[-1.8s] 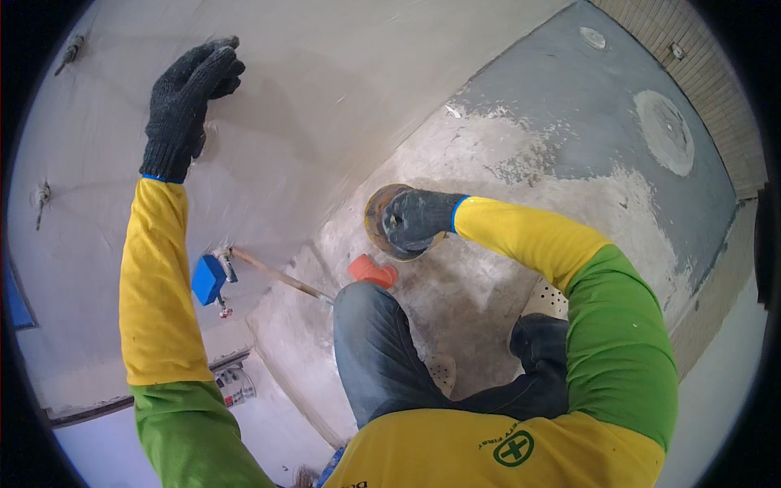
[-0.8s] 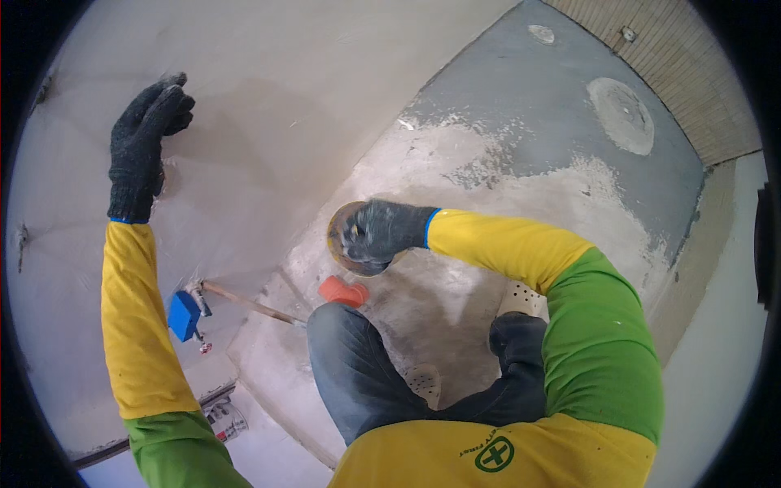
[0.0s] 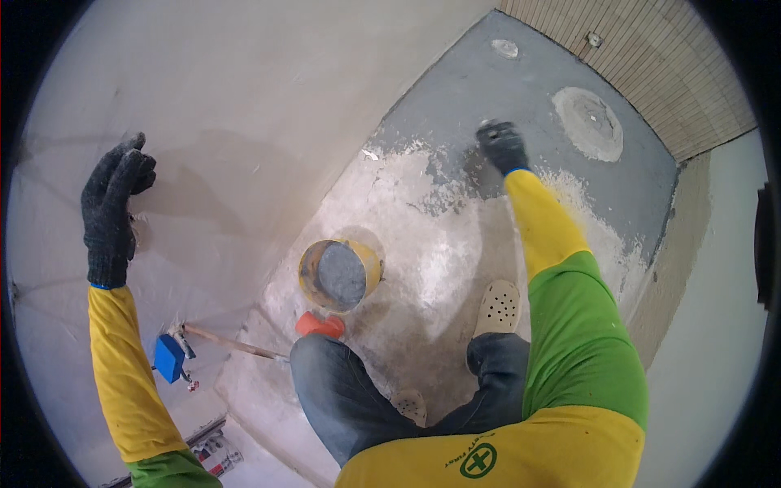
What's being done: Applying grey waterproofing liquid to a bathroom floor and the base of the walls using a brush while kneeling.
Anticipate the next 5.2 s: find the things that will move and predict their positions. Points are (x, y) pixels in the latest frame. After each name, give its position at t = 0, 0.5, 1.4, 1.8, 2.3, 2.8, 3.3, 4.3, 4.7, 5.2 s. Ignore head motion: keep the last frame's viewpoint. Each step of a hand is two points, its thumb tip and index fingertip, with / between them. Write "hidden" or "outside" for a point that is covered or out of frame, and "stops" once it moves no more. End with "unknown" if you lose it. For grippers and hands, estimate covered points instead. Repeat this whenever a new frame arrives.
yellow-handled paint brush: (486, 137) (441, 148) (454, 147) (438, 189) (334, 245) (317, 281) (314, 247) (384, 180) (376, 205) (540, 181)
left hand: (129, 159)/(137, 140) (127, 170)/(133, 153) (128, 170)/(135, 152) (128, 173)/(135, 154) (129, 160)/(140, 140) (127, 157)/(137, 141) (128, 157)/(137, 140) (121, 169)/(129, 150) (125, 168)/(132, 148) (130, 181)/(141, 165)
right hand: (483, 138)/(486, 132) (447, 136)/(450, 137) (458, 136)/(461, 137) (440, 179)/(451, 176) (339, 200)/(326, 196) (307, 282)/(315, 277) (312, 220)/(316, 222) (398, 174)/(394, 171) (384, 201)/(377, 195) (555, 183)/(556, 184)

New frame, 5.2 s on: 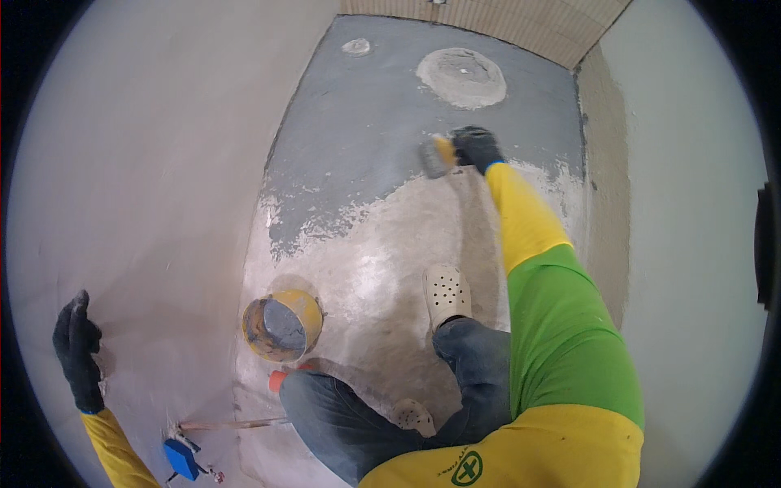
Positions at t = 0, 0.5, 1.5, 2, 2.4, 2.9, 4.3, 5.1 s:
yellow-handled paint brush: (442, 152) (498, 142) (278, 336) (279, 343) (261, 291) (492, 136) (420, 194) (377, 312)
left hand: (77, 311)/(81, 294) (77, 311)/(79, 292) (77, 293)/(83, 291) (72, 288)/(82, 300) (73, 295)/(77, 284) (72, 308)/(74, 290) (73, 301)/(78, 281) (69, 289)/(83, 301)
right hand: (458, 147)/(459, 147) (500, 134)/(499, 132) (277, 343)/(275, 335) (273, 336)/(266, 334) (271, 250)/(268, 247) (495, 132)/(496, 130) (428, 183)/(432, 179) (418, 266)/(419, 263)

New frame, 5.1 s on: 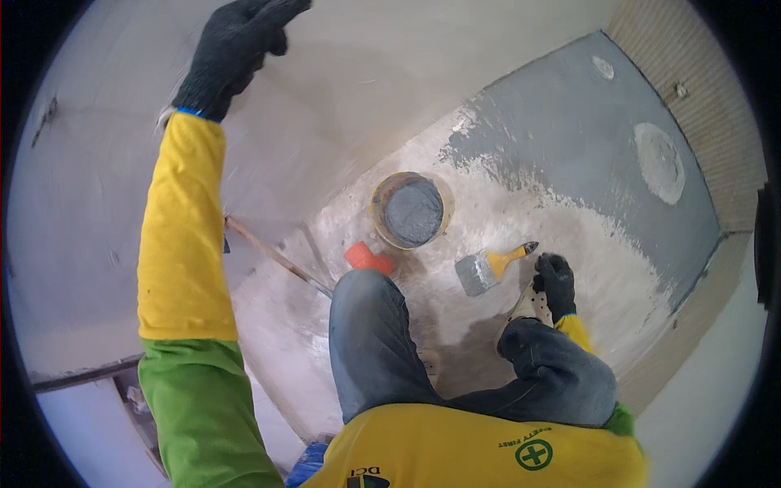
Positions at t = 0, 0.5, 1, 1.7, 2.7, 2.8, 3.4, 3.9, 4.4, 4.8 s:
small yellow bucket: (411, 210) (411, 210) (411, 210) (411, 210) (411, 210) (411, 210) (411, 210) (412, 208) (524, 217) (623, 283)
left hand: outside/(300, 18) outside/(302, 18) outside (301, 0)/(304, 2) (321, 12)/(320, 17) (320, 20)/(311, 21) (308, 14)/(291, 19) (306, 8)/(299, 11) (313, 6)/(303, 11) outside/(320, 7)
right hand: (546, 261)/(546, 260) (691, 292)/(687, 279) (640, 348)/(635, 347) (554, 337)/(569, 325) (463, 149)/(467, 153) (452, 160)/(453, 168) (465, 173)/(474, 188) (435, 211)/(447, 215) (561, 224)/(563, 222) (619, 279)/(634, 264)

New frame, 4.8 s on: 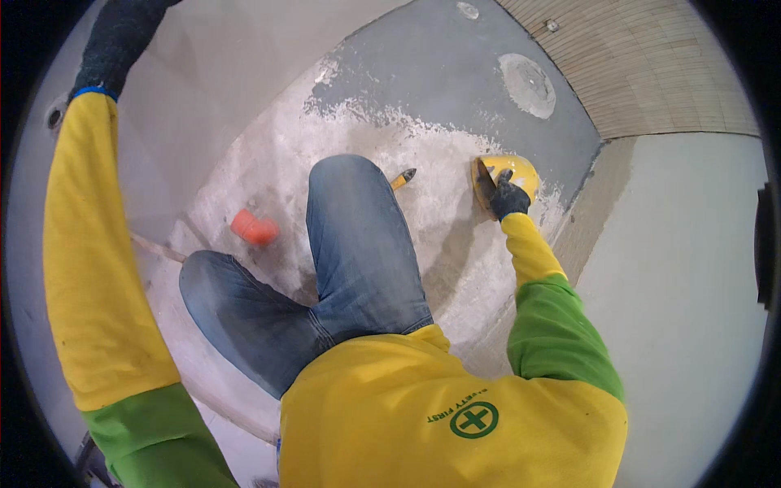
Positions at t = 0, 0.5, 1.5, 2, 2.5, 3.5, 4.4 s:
small yellow bucket: (504, 184) (504, 179) (459, 159) (284, 172) (279, 178) stops
left hand: outside outside outside outside (133, 134)/(87, 131) (139, 407)/(132, 404) (142, 418)/(137, 420)
right hand: (499, 182)/(510, 167) (525, 178)/(533, 166) (498, 183)/(488, 179) (306, 177)/(311, 160) (403, 131)/(398, 124) (498, 174)/(499, 177) (504, 198)/(505, 200)

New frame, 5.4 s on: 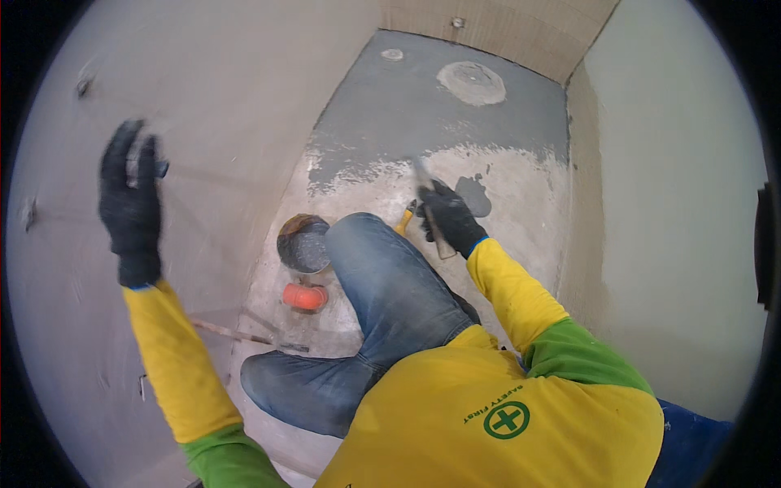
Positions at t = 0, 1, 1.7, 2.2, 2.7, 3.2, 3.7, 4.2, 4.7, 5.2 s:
wooden-handled putty knife: (430, 201) (404, 189) (539, 203) (485, 192) (507, 203) (506, 166) (548, 235) (537, 220) (496, 215) (517, 211)
left hand: (150, 147)/(139, 123) (150, 138)/(159, 154) (141, 149)/(151, 162) (142, 148)/(151, 162) (137, 147)/(150, 159) (136, 155)/(146, 169) (132, 158)/(143, 169) (133, 149)/(145, 157) (142, 146)/(152, 159) (138, 141)/(151, 154)
right hand: (423, 190)/(420, 194) (411, 208)/(407, 190) (539, 217)/(543, 206) (493, 208)/(487, 195) (511, 221)/(509, 209) (504, 173)/(503, 165) (544, 241)/(549, 237) (541, 228)/(538, 225) (504, 235)/(499, 221) (516, 231)/(515, 222)

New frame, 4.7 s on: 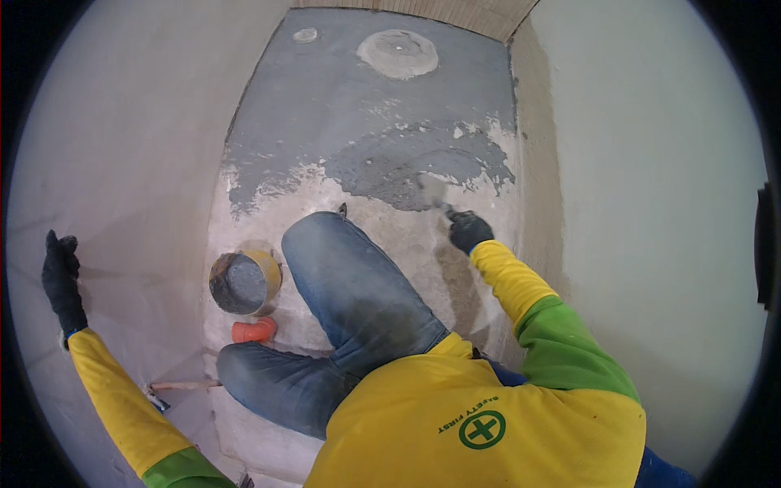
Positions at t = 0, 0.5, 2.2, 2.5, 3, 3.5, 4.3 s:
wooden-handled putty knife: (444, 205) (468, 198) (326, 197) (323, 175) (363, 162) (475, 160) (430, 137)
left hand: (57, 236)/(71, 241) (51, 233)/(68, 237) (55, 237)/(72, 244) (56, 233)/(73, 242) (58, 242)/(70, 242) (50, 261)/(61, 265) (55, 251)/(68, 259)
right hand: (455, 227)/(449, 211) (469, 222)/(466, 211) (330, 206)/(327, 210) (325, 180)/(324, 185) (379, 172)/(377, 162) (481, 160)/(474, 166) (428, 142)/(430, 142)

